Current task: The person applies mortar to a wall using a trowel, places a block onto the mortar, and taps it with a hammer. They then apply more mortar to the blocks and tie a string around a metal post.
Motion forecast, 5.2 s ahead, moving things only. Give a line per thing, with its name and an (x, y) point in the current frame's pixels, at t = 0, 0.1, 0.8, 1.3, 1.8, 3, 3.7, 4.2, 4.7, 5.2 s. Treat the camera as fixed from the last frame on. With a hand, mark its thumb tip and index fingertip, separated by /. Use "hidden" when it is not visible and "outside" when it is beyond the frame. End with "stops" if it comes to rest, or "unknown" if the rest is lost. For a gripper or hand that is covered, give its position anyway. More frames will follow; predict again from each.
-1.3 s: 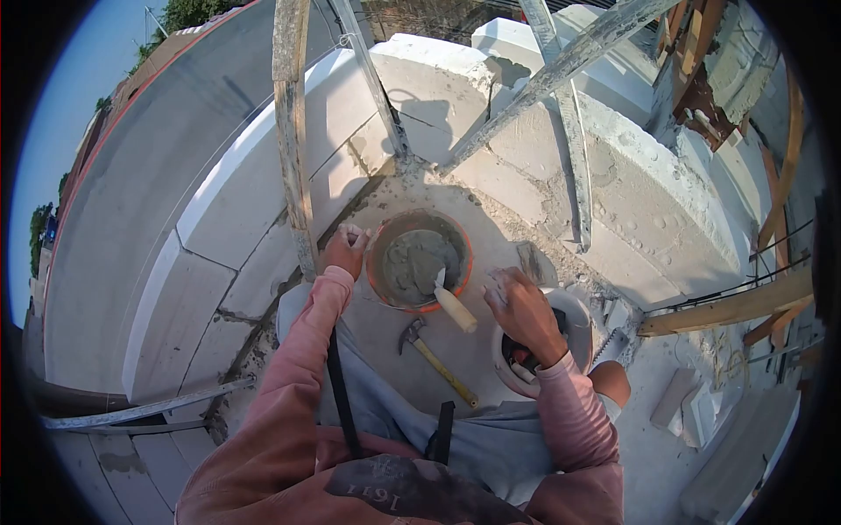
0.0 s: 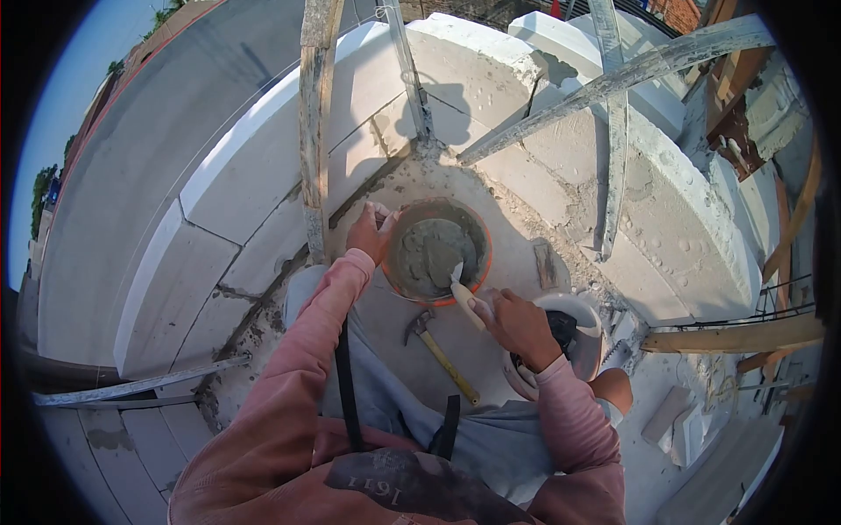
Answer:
thin white string: hidden hidden hidden hidden hidden hidden (384, 13) (392, 12) (404, 8) (401, 13)
left hand: (396, 213)/(383, 216) (397, 214)/(384, 217) (384, 213)/(386, 218) (385, 211)/(385, 217) (397, 211)/(386, 218) (404, 57)/(400, 60) (385, 20)/(378, 24) (377, 15)/(384, 16) (375, 7)/(383, 8) (394, 7)/(391, 8)
right hand: (474, 305)/(495, 305) (475, 305)/(496, 305) (472, 308)/(491, 300) (467, 317)/(485, 312) (466, 318)/(484, 303) (523, 255)/(530, 257) (404, 5)/(405, 4) outside stops

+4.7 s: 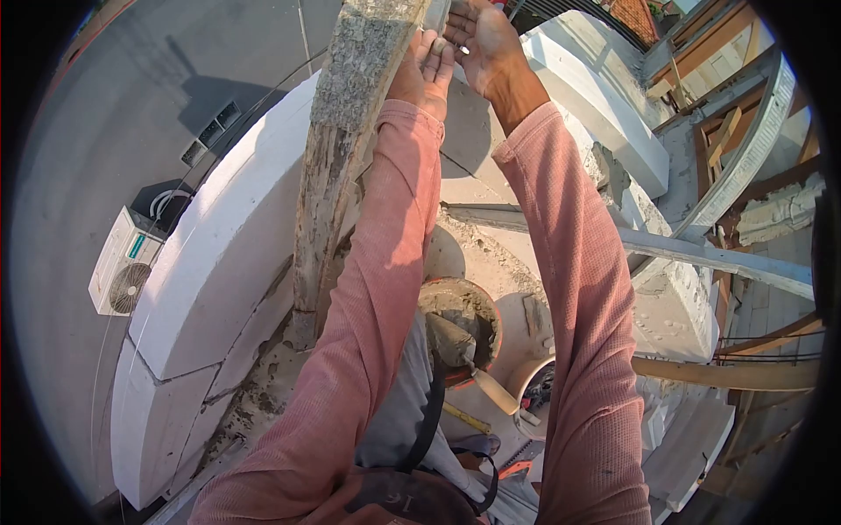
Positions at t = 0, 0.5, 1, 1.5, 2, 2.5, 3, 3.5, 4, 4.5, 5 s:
thin white string: (449, 42) (439, 45) (439, 38) (440, 38) (441, 42) (448, 42) (443, 32) (424, 36) (459, 50) (464, 55) (456, 54)
left hand: (412, 33)/(414, 30) (432, 34)/(421, 31) (426, 30)/(418, 24) (431, 33)/(422, 27) (431, 29)/(425, 25) (432, 29)/(422, 25) (447, 34)/(450, 32) (426, 43)/(430, 36) (437, 53)/(438, 50) (453, 54)/(455, 52) (450, 63)/(449, 58)
right hand: (454, 7)/(441, 12) (457, 1)/(446, 7) outside/(453, 1) outside (447, 5)/(444, 7) (459, 5)/(456, 7) (450, 24)/(451, 21) (437, 37)/(433, 24) (483, 50)/(479, 49) (483, 68)/(479, 58) (470, 60)/(467, 66)

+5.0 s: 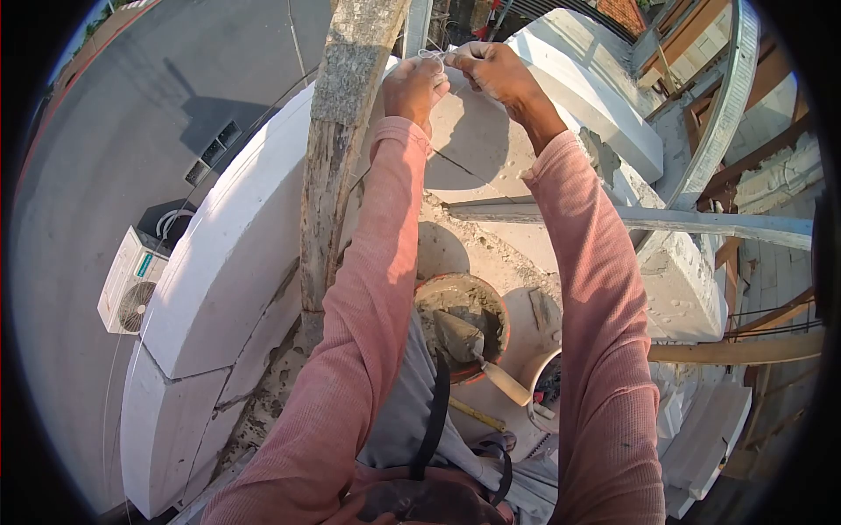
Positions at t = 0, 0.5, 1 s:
right hand: (453, 59)/(452, 65) (461, 66)/(461, 65) (475, 50)/(476, 41)

